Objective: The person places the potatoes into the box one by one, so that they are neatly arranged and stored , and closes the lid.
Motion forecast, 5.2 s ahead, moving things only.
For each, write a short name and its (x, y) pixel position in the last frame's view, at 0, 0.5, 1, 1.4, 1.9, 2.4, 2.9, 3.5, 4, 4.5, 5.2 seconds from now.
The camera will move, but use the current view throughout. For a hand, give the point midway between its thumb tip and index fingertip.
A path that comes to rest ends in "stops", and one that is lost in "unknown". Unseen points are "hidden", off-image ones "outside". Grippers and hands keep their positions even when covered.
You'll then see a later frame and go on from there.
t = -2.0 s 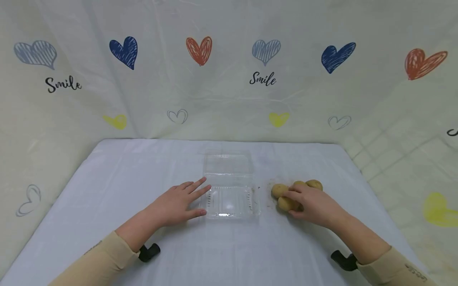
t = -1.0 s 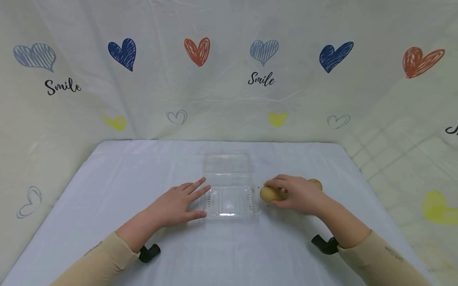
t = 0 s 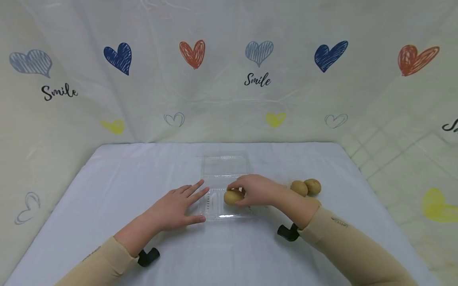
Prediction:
oval yellow potato: (234, 197) (228, 203) (228, 205) (220, 207) (215, 209) stops
right hand: (238, 199) (231, 204) (233, 202) (226, 206) (221, 209) (220, 204) (221, 209) (220, 208) (226, 198) (248, 186) (283, 186)

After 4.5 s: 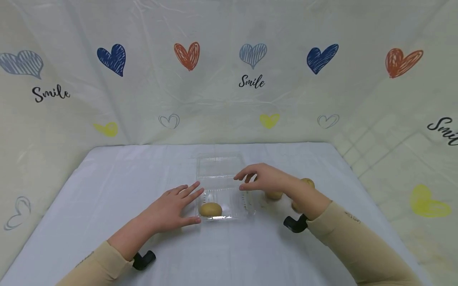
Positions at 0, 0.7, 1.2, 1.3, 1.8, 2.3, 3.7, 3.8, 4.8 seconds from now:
round yellow potato: (273, 195) (273, 195) (274, 191) (274, 191) (273, 191) (271, 187) (231, 194) (230, 194) (224, 196)
right hand: (243, 186) (278, 185) (277, 188) (277, 190) (277, 192) (275, 189) (234, 197) (233, 198) (230, 196)

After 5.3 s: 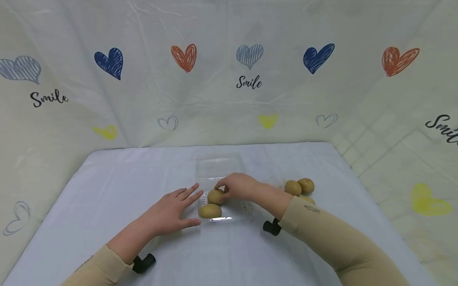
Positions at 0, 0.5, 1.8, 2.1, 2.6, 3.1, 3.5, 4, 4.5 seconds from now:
right hand: (224, 197) (219, 197) (224, 191) (231, 185) (252, 180) (274, 185) (298, 193) (312, 201) (310, 206)

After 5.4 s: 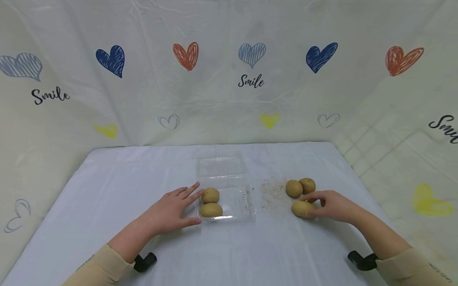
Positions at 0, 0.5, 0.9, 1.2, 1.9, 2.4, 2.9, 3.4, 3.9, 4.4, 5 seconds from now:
oval yellow potato: (303, 209) (304, 211) (300, 209) (288, 198) (251, 191) (238, 202) (235, 208) stops
right hand: (309, 210) (309, 212) (305, 208) (293, 199) (255, 193) (242, 203) (239, 210) (239, 209) (238, 208) (239, 201) (260, 188)

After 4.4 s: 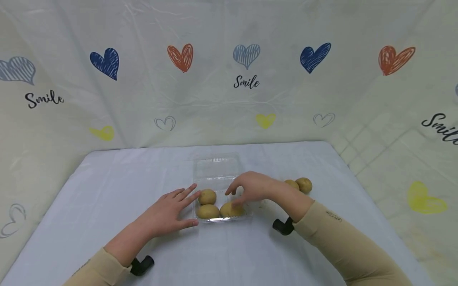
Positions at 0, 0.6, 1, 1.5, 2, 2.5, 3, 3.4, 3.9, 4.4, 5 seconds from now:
round brownish potato: (292, 185) (292, 185) (292, 185) (292, 185) (289, 188) (290, 188) (287, 184) (276, 182) (250, 182) (232, 188) (224, 195)
right hand: (235, 202) (256, 188) (279, 186) (295, 185) (295, 188) (295, 190) (291, 186) (281, 182) (255, 183) (236, 190) (228, 196)

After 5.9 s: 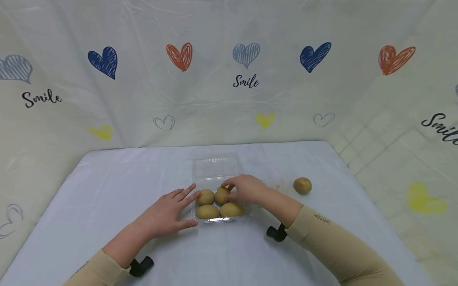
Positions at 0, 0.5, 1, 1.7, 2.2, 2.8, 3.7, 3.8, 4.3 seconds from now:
small speckled brownish potato: (302, 186) (302, 186) (302, 186) (302, 186) (302, 186) (303, 185) (298, 184) (296, 183) (270, 181)
right hand: (229, 194) (233, 190) (246, 182) (286, 179) (306, 181) (307, 184) (302, 184) (299, 183) (275, 183)

